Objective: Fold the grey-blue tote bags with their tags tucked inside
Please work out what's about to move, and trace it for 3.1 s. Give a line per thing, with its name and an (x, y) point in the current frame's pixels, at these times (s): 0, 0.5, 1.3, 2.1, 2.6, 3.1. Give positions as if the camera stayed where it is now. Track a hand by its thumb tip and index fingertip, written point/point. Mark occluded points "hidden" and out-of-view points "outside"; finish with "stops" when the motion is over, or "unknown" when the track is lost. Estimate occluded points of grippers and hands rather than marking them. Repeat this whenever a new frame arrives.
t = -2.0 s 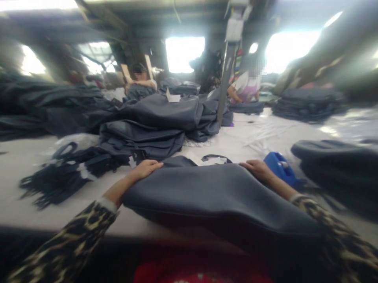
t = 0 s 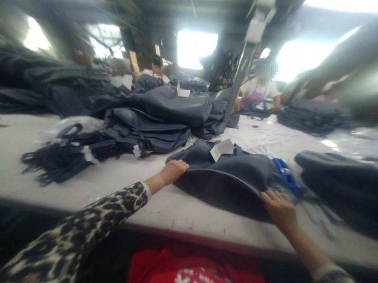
grey-blue tote bag with tags: (227, 179) (232, 179) (234, 175) (236, 173) (235, 171) (236, 175)
left hand: (184, 167)/(185, 170) (201, 180)/(215, 166) (206, 182)/(221, 184) (205, 175)/(218, 172) (200, 181)/(210, 171) (202, 184)/(205, 183)
right hand: (268, 195)/(267, 198) (256, 198)/(251, 189) (228, 208)/(219, 197) (260, 202)/(249, 192) (251, 199)/(245, 190) (270, 204)/(259, 196)

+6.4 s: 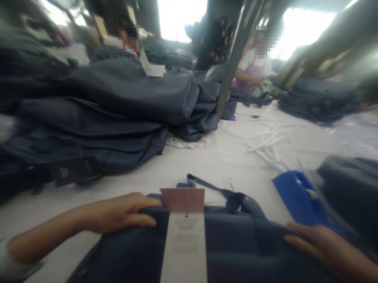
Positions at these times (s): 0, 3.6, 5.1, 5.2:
grey-blue tote bag with tags: (210, 248) (211, 245) outside (214, 282)
left hand: (163, 215)/(159, 219) (219, 241)/(226, 246) (196, 253)/(204, 221) (196, 256)/(202, 220)

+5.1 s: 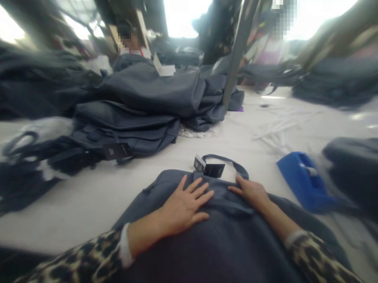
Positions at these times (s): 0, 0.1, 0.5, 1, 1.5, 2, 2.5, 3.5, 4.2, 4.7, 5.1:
grey-blue tote bag with tags: (219, 236) (219, 235) (219, 237) (218, 219) (214, 199) (214, 199) (214, 199) (214, 199) (191, 202) (194, 203) (192, 199)
left hand: (204, 206)/(210, 188) (204, 212)/(209, 189) (202, 208)/(207, 186) (201, 189)/(205, 172) (196, 206)/(204, 188) (197, 220)/(203, 197) (173, 224)/(172, 199) (202, 235)/(208, 209) (251, 253)/(267, 241) (245, 267)/(273, 266) (242, 269)/(267, 265)
right hand: (229, 186)/(237, 186) (229, 183)/(236, 182) (244, 237)/(236, 209) (242, 213)/(236, 195) (238, 199)/(232, 183) (244, 223)/(237, 203) (203, 189)/(194, 175) (254, 246)/(251, 223) (307, 270)/(308, 241) (330, 269)/(302, 250) (300, 232)/(283, 232)

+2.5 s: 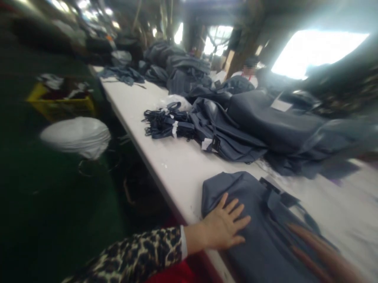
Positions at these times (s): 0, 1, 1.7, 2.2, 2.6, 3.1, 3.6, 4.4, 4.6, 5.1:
grey-blue tote bag with tags: (266, 236) (266, 236) (254, 231) (259, 236) (257, 229) (258, 234) (247, 230) (244, 235) (247, 239) (252, 237)
left hand: (246, 240)/(250, 217) (277, 282)/(289, 264) outside outside outside outside outside outside outside outside
right hand: (280, 236)/(273, 213) outside outside outside outside outside outside outside outside outside

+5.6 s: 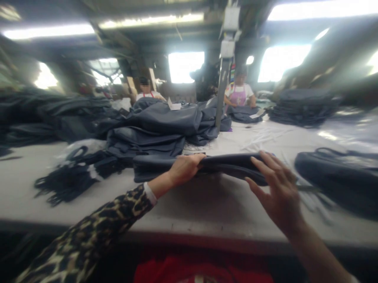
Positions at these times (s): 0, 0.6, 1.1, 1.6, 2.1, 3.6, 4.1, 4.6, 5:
grey-blue tote bag with tags: (207, 167) (225, 123) (214, 197) (217, 205) (213, 216) (202, 168) (202, 172) (203, 179) (204, 187)
left hand: (201, 164)/(206, 159) (189, 117)/(189, 116) (188, 208)/(191, 208) (193, 223)/(196, 218) (186, 271)/(195, 269) (186, 164)/(192, 163) (185, 164)/(194, 161) (188, 175)/(200, 171) (195, 183)/(203, 182)
right hand: (252, 183)/(251, 167) (259, 146)/(265, 137) (225, 174)/(226, 164) (242, 246)/(232, 223) (245, 249)/(230, 231) unknown

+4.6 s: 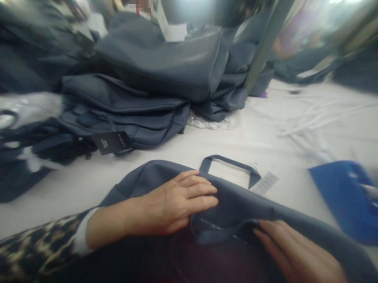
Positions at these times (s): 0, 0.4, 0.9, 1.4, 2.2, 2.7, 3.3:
grey-blue tote bag with tags: (221, 236) (221, 237) (222, 239) (224, 235) (228, 228) (220, 216) (223, 222)
left hand: (190, 208)/(216, 205) (204, 237)/(220, 235) (218, 238)/(216, 239) (224, 259)/(216, 239) (236, 215)/(227, 196) (230, 223)/(226, 228) (238, 223)/(220, 214)

